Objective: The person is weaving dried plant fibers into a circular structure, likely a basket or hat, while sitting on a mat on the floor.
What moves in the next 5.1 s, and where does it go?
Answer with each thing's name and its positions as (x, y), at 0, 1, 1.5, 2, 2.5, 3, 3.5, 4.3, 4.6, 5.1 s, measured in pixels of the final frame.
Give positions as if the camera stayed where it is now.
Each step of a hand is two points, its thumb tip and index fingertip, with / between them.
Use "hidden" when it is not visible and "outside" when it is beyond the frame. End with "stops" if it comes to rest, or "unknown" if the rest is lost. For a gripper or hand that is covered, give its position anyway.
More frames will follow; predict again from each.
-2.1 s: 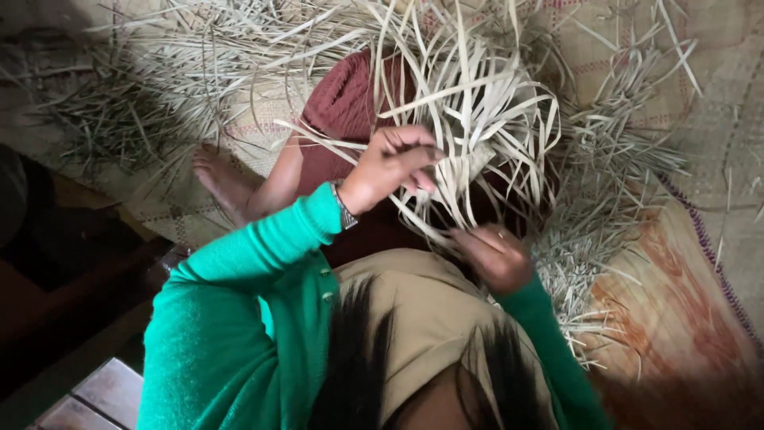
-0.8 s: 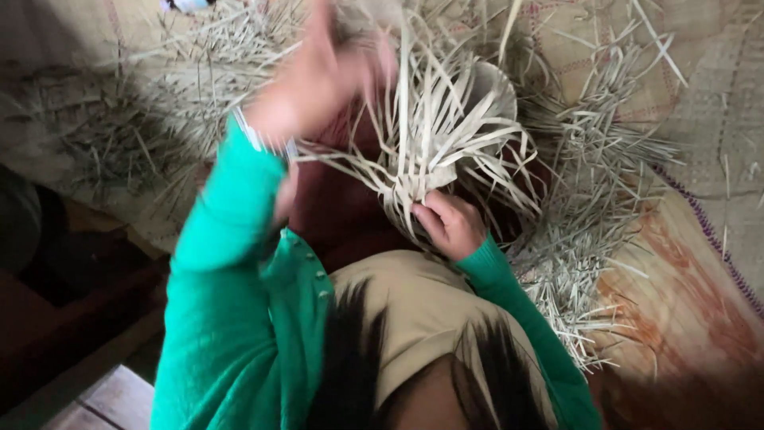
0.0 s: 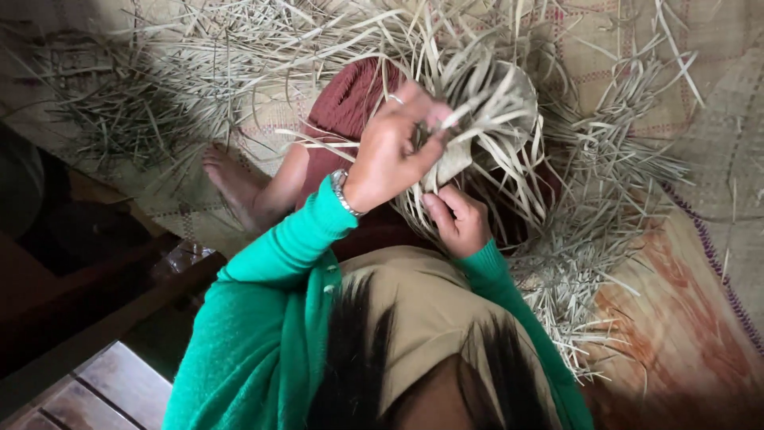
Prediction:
partly woven straw basket with loose strands: (446, 161) (434, 165) (442, 162) (481, 156) (476, 143) (474, 154) (470, 163) (473, 165) (468, 163) (461, 171)
left hand: (439, 134)/(448, 123) (381, 140)/(369, 136) (424, 167)/(425, 177) (474, 170)/(468, 174) (450, 147)/(447, 147) (453, 157)/(454, 159) (452, 156)/(456, 159) (456, 162)/(455, 165) (452, 158)/(454, 163) (450, 152)/(450, 166)
right hand: (430, 201)/(434, 208) (418, 206)/(428, 219) (461, 172)/(474, 158) (473, 177)/(489, 152) (475, 178)/(510, 153) (461, 171)/(476, 149) (465, 150)/(471, 133) (471, 149)/(469, 144) (472, 144)/(473, 137) (466, 165)/(460, 166)

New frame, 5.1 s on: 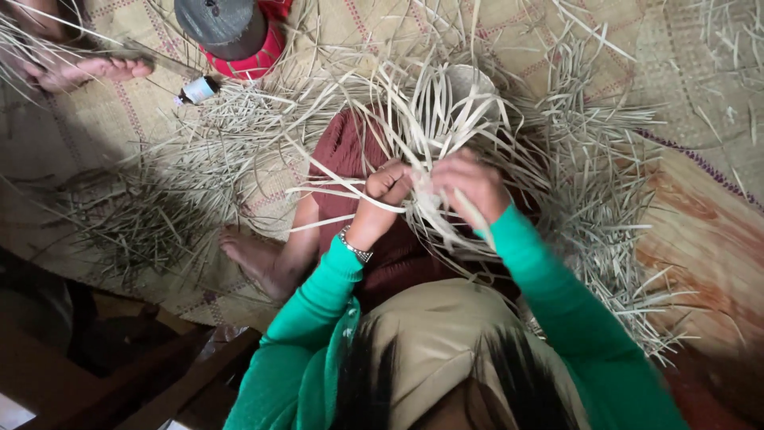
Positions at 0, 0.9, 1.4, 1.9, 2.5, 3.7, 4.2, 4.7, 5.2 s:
partly woven straw basket with loose strands: (430, 189) (433, 180) (432, 181) (432, 177) (437, 172) (445, 171) (451, 161) (454, 161) (450, 173)
left hand: (414, 177)/(420, 188) (419, 179)/(424, 185) (428, 184)/(430, 184) (419, 180)/(423, 178) (429, 163)/(425, 154) (461, 160)/(442, 176) (458, 173)/(461, 174) (467, 164)/(456, 172) (458, 177)/(454, 158)
right hand: (432, 183)/(428, 185) (438, 178)/(439, 178) (445, 175)/(433, 175) (445, 165)/(451, 174) (421, 205)/(439, 174) (697, 210)/(659, 186) (470, 172)/(460, 171) (466, 188)/(457, 197) (448, 215)/(470, 178)

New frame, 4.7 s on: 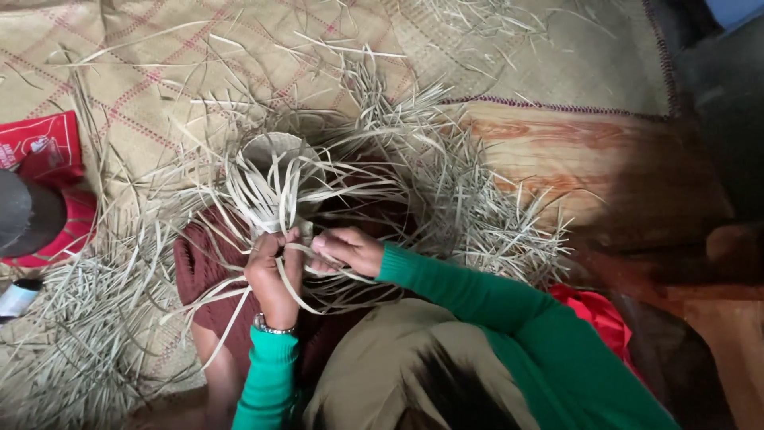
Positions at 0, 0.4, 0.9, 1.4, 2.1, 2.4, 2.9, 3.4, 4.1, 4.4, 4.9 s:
partly woven straw basket with loose strands: (290, 233) (293, 244) (292, 237) (278, 247) (284, 254) (283, 255) (292, 255) (284, 253) (287, 244) (280, 254) (280, 258)
left hand: (297, 234)/(294, 245) (304, 243)/(290, 229) (303, 229)/(295, 244) (272, 235)/(277, 257) (256, 268)/(269, 272) (260, 267)/(268, 269) (260, 278)/(271, 278) (241, 293)/(235, 295) (258, 253)/(258, 271) (279, 249)/(276, 257) (286, 252)/(243, 260)
right hand: (321, 244)/(318, 256) (313, 282)/(313, 239) (325, 258)/(322, 253) unknown

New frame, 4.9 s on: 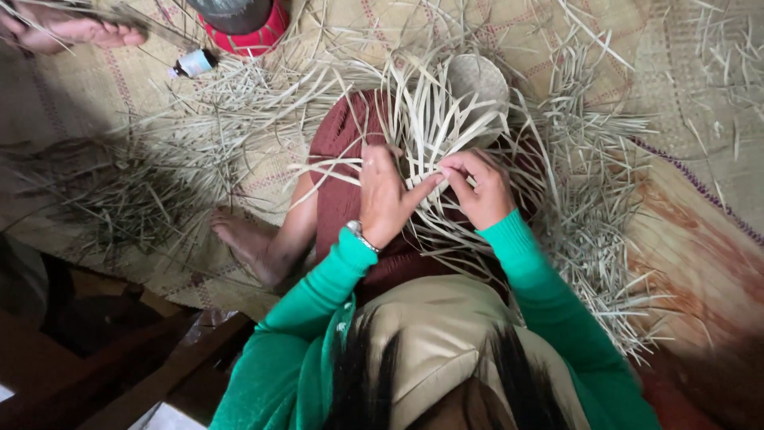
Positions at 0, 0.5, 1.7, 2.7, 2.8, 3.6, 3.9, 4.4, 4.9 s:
partly woven straw basket with loose strands: (430, 179) (432, 177) (434, 164) (438, 171) (435, 169) (416, 185) (410, 186) (423, 182) (429, 182)
left hand: (441, 178)/(400, 160) (437, 177)/(412, 179) (440, 169)/(421, 129) unknown
right hand: (445, 170)/(441, 167) (444, 174)/(440, 168) (446, 176)/(447, 169) (438, 173)/(433, 168) (438, 173)/(434, 164) (432, 181)/(423, 168) (434, 181)/(424, 174) (432, 191)/(433, 190) (435, 201)/(437, 196)

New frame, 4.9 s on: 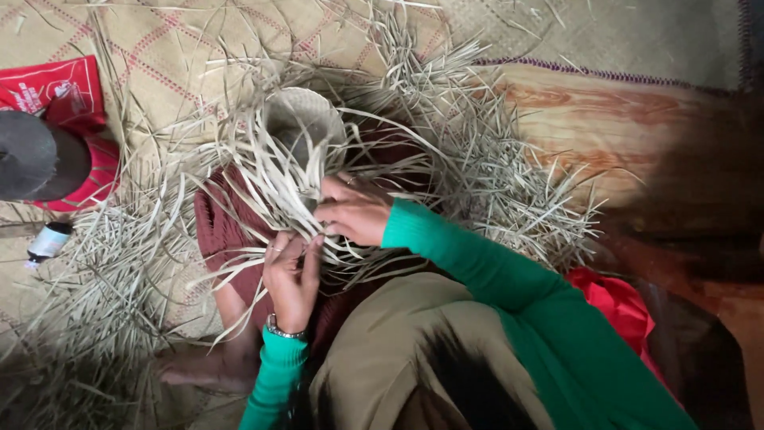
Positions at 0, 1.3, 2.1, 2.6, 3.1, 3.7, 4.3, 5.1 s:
partly woven straw basket with loose strands: (310, 217) (304, 221) (310, 232) (311, 235) (323, 221) (313, 219) (319, 229) (316, 222)
left hand: (323, 239)/(317, 254) (317, 246)/(322, 244) (311, 248)/(313, 246) (304, 245)/(306, 248) (325, 244)/(323, 239) (324, 235)/(325, 249) (321, 238)/(320, 240) (324, 236)/(316, 247)
right hand: (330, 227)/(328, 222) (314, 234)/(313, 228) (328, 256)/(322, 254) (336, 241)/(335, 236) (339, 226)/(332, 224) (319, 231)/(315, 226) (334, 245)/(328, 234) (329, 217)/(331, 224)

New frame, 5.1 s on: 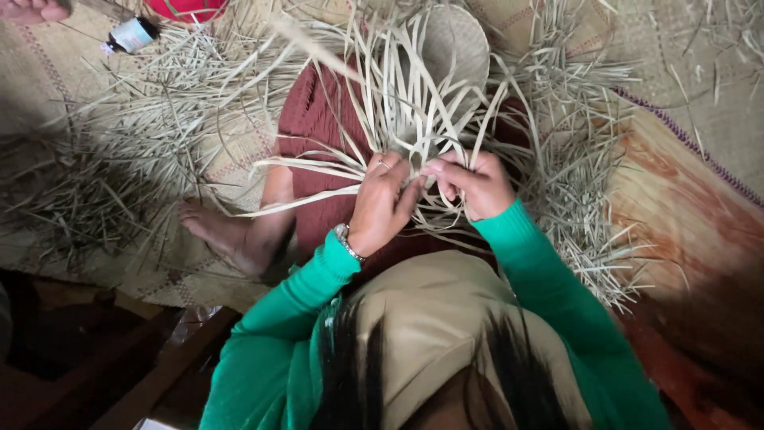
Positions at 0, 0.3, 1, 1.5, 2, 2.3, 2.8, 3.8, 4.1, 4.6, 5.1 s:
partly woven straw basket with loose strands: (424, 161) (427, 165) (418, 168) (420, 165) (424, 162) (427, 158) (428, 168) (391, 162) (390, 165) (414, 170) (402, 162)
left hand: (427, 179)/(412, 185) (421, 173)/(412, 191) (411, 169)/(406, 179) (429, 174)/(417, 180) (417, 163)/(414, 191) (419, 166)/(415, 173) (434, 168)/(421, 168) (239, 27)/(240, 32) (276, 102)/(265, 95) (402, 172)/(405, 162) (398, 167)/(393, 166)
right hand: (437, 163)/(433, 170) (446, 152)/(446, 136) (428, 190)/(437, 185) (429, 177)/(432, 169) (431, 170)/(446, 160) (456, 170)/(463, 167) (436, 192)/(455, 170) (452, 216)/(440, 204) (502, 193)/(499, 182) (428, 184)/(428, 174) (412, 178)/(407, 174)

